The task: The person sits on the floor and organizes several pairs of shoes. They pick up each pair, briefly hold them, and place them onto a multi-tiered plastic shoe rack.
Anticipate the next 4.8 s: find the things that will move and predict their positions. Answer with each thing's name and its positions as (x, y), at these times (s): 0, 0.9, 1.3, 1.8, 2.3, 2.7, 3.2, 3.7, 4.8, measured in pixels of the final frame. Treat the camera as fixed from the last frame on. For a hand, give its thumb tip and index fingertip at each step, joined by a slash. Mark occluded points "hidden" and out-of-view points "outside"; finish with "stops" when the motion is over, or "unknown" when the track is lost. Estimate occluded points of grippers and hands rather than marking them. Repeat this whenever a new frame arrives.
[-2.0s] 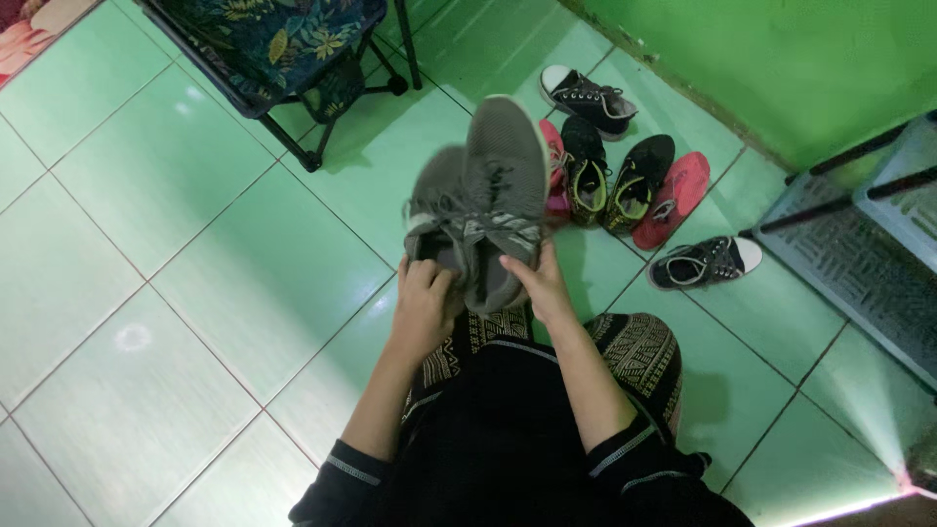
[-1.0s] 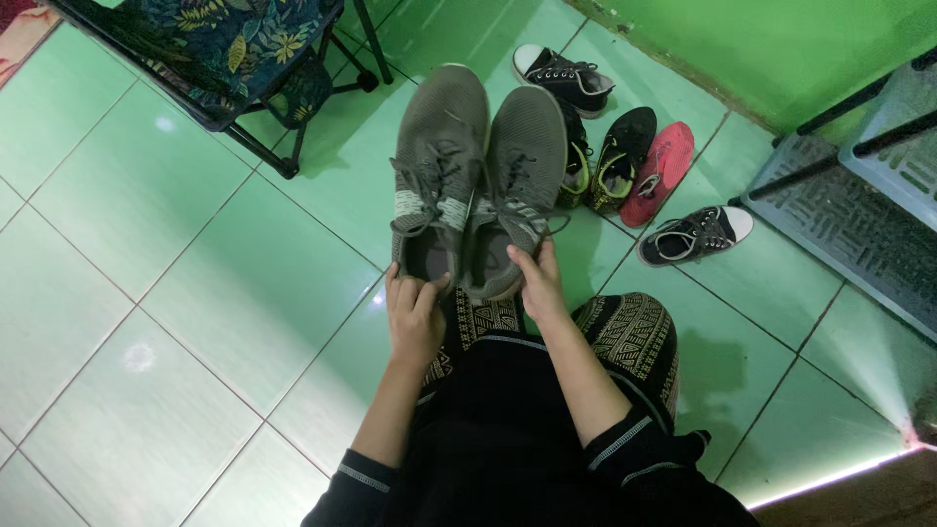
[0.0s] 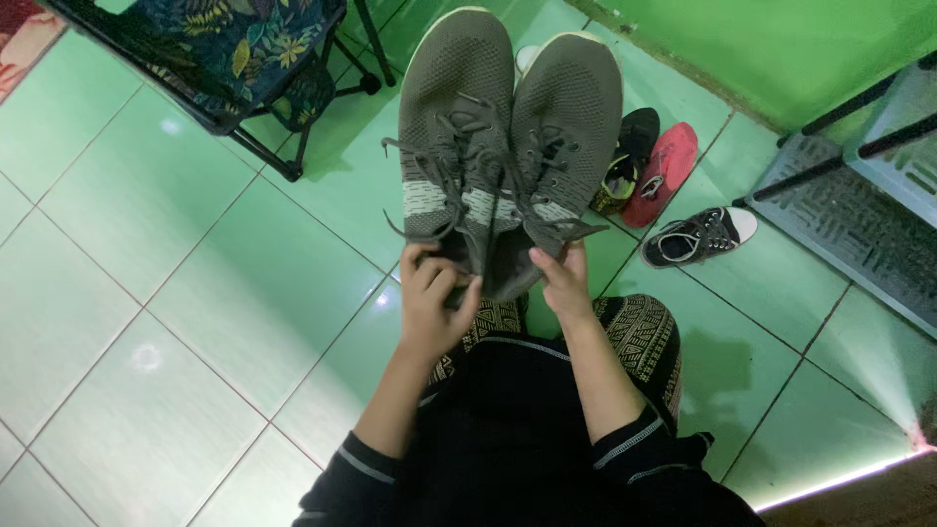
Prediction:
gray knit sneaker: (451, 139) (444, 180) (495, 155) (598, 165) (622, 181) (638, 186) (696, 169) (861, 242) outside
gray knit sneaker: (556, 158) (525, 179) (579, 177) (670, 230) (686, 251) (702, 262) (714, 274) (736, 304) outside
left hand: (482, 284)/(464, 278) (495, 266)/(475, 261) (510, 250)/(502, 234) (564, 268)/(557, 266) (591, 278)/(573, 267) (599, 283)/(595, 268) (605, 247)/(612, 234) (746, 209)/(765, 204) outside
right hand: (536, 251)/(548, 218) (526, 250)/(538, 223) (566, 251)/(586, 228) (725, 212)/(734, 194) (748, 234)/(753, 229) (769, 247)/(770, 239) (850, 235)/(878, 215) (823, 347)/(856, 340) outside

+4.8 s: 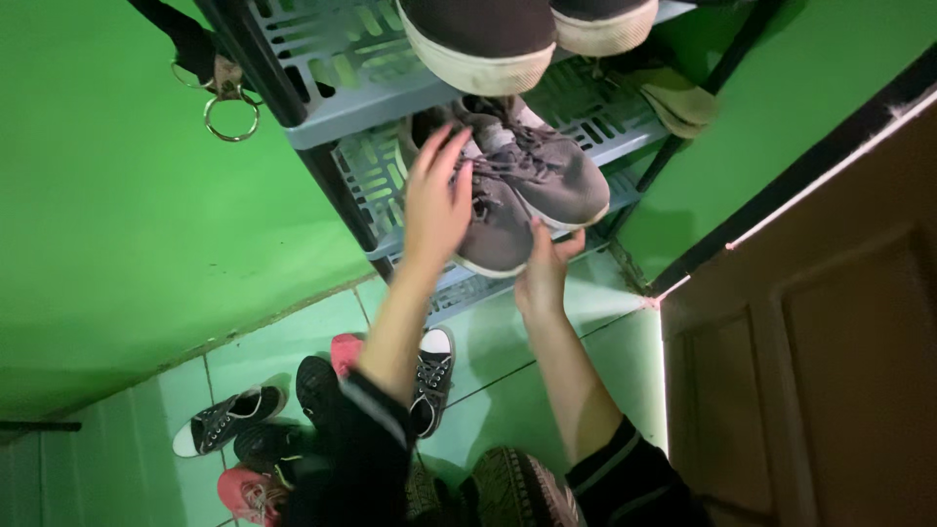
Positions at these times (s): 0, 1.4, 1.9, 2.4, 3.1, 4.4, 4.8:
gray knit sneaker: (545, 161) (519, 150) (533, 187) stops
gray knit sneaker: (483, 208) (443, 188) (467, 227) stops
black sneaker with white laces and stripe: (477, 38) (477, 38) (458, 44) (443, 100) outside outside outside
black sneaker with white laces and stripe: (603, 22) hidden (580, 36) (589, 98) outside outside outside
left hand: (463, 172)/(461, 140) (491, 250)/(426, 219) (462, 75)/(485, 90) (458, 147)/(475, 149) outside outside (442, 328)/(425, 305)
right hand: (541, 221)/(575, 218) (566, 196)/(556, 193) outside/(591, 18) (599, 102)/(578, 91) outside (371, 518)/(364, 519) (573, 217)/(565, 223)

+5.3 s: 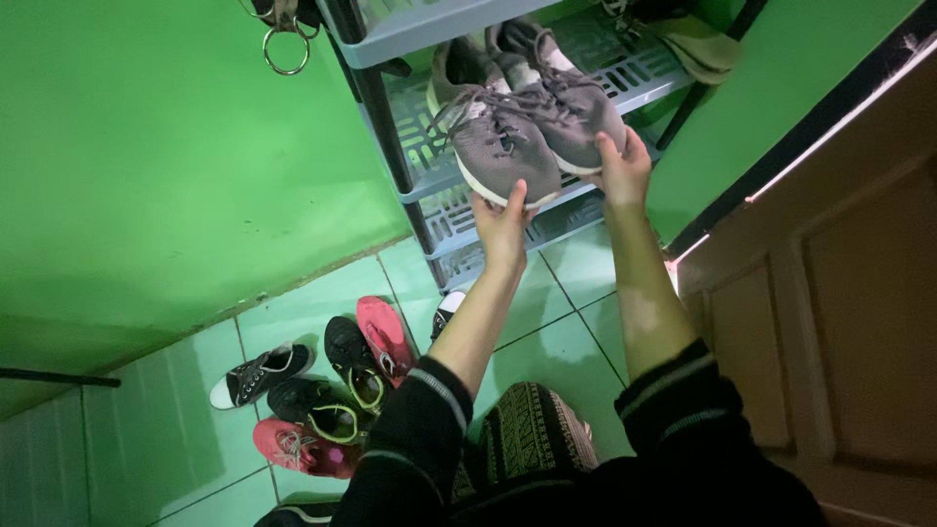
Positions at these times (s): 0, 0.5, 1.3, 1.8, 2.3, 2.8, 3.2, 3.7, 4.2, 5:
gray knit sneaker: (564, 95) (650, 136) outside outside outside outside outside hidden hidden hidden
gray knit sneaker: (490, 129) (538, 155) outside outside outside outside outside hidden hidden hidden
left hand: (519, 183)/(494, 173) (550, 266)/(509, 222) (482, 22)/(415, 10) (528, 26)/outside (534, 16)/outside (541, 99)/outside (523, 130)/(481, 16) (441, 292)/(401, 226) (317, 456)/(244, 428) outside
right hand: (603, 136)/(606, 124) (692, 218)/(722, 195) outside outside outside outside outside (427, 254)/(434, 229) (311, 408)/(302, 354) outside

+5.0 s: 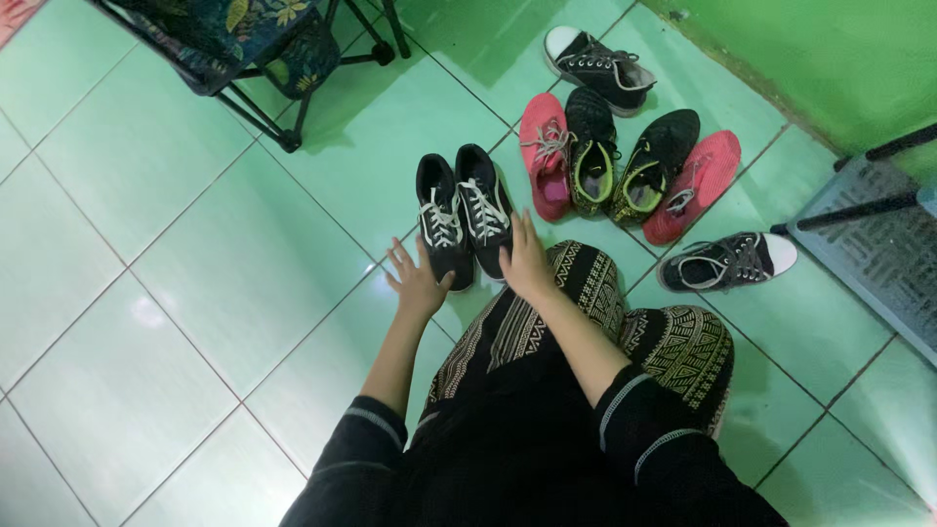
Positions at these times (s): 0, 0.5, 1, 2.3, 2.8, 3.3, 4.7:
black sneaker with white laces and stripe: (442, 220) (444, 225) (444, 220) (802, 323) outside outside outside
black sneaker with white laces and stripe: (485, 208) (492, 210) (493, 205) (884, 382) outside outside outside
left hand: (455, 278)/(417, 236) (467, 203)/(471, 184) (462, 202)/(469, 186) (843, 373)/(900, 366) outside unknown
right hand: (502, 251)/(519, 214) (511, 248)/(527, 216) (514, 239)/(531, 209) (799, 458)/(753, 388) outside outside outside

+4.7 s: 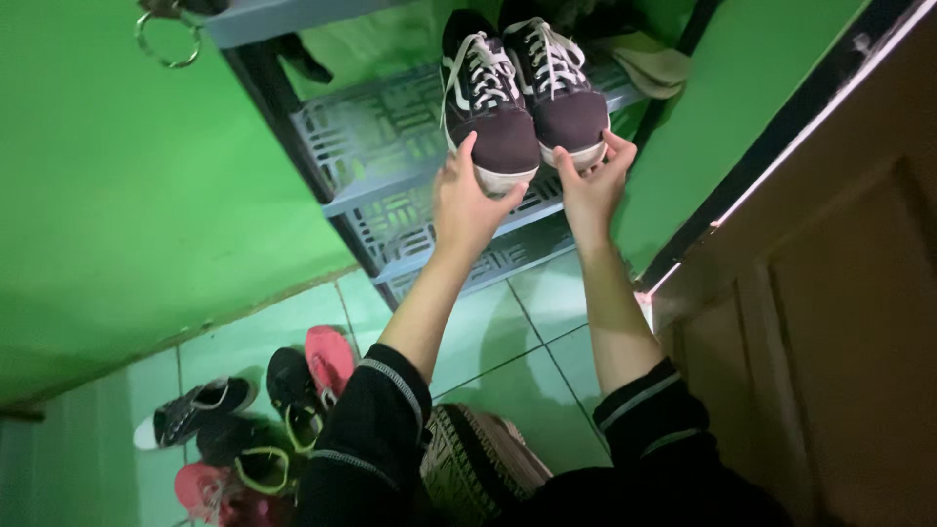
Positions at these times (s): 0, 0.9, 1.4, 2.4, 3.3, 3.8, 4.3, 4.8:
black sneaker with white laces and stripe: (488, 100) (525, 70) (532, 68) (547, 97) hidden hidden hidden hidden
black sneaker with white laces and stripe: (556, 81) (590, 54) (596, 51) (619, 86) hidden hidden hidden hidden
black canvas sneaker with white toe cap: (428, 365) (428, 365) (428, 365) (428, 365) (428, 365) (428, 365) (423, 368) (328, 411)
left hand: (522, 189)/(470, 132) (562, 151)/(514, 104) (571, 147)/(520, 100) (443, 367)/(396, 308) outside outside outside outside
right hand: (559, 152)/(607, 131) (601, 113)/(638, 95) (605, 105)/(640, 87) (483, 264)/(503, 236) (365, 480)/(367, 445) (375, 464)/(383, 424) (416, 393)/(415, 393) (351, 449)/(350, 436)

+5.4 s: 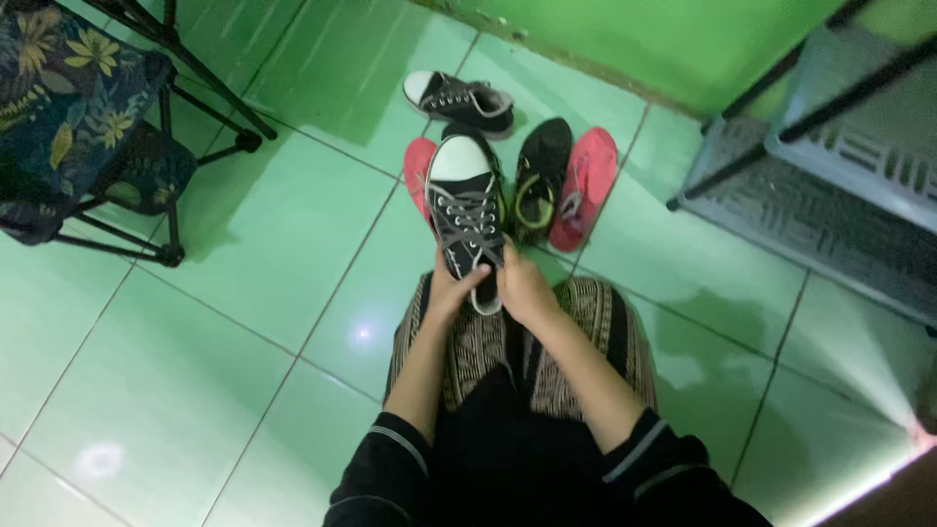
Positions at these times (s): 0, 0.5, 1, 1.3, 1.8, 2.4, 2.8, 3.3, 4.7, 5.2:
black canvas sneaker with white toe cap: (467, 217) (447, 233) (472, 237) (473, 229) (375, 242) (364, 306) (366, 307) (371, 307) (391, 289) (444, 249)
black canvas sneaker with white toe cap: (458, 102) (461, 94) (457, 110) (483, 95) (440, 195) (407, 256) (409, 262) (412, 261) (441, 253) (524, 252)
left hand: (480, 270)/(451, 238) (477, 244)/(447, 234) (493, 248)/(455, 241) (493, 251)/(454, 237) (410, 303)/(368, 275) (386, 375)/(323, 358) (389, 378)/(322, 360) (393, 379)/(326, 360) (420, 353)/(363, 329) (470, 329)/(415, 286)
right hand: (499, 269)/(505, 237) (505, 99)/(523, 100) (501, 124)/(500, 118) (518, 132)/(516, 116) (481, 300)/(473, 277) (453, 341)/(444, 291) (458, 345)/(438, 298) (461, 345)/(442, 298) (481, 348)/(487, 296) (539, 360)/(560, 298)

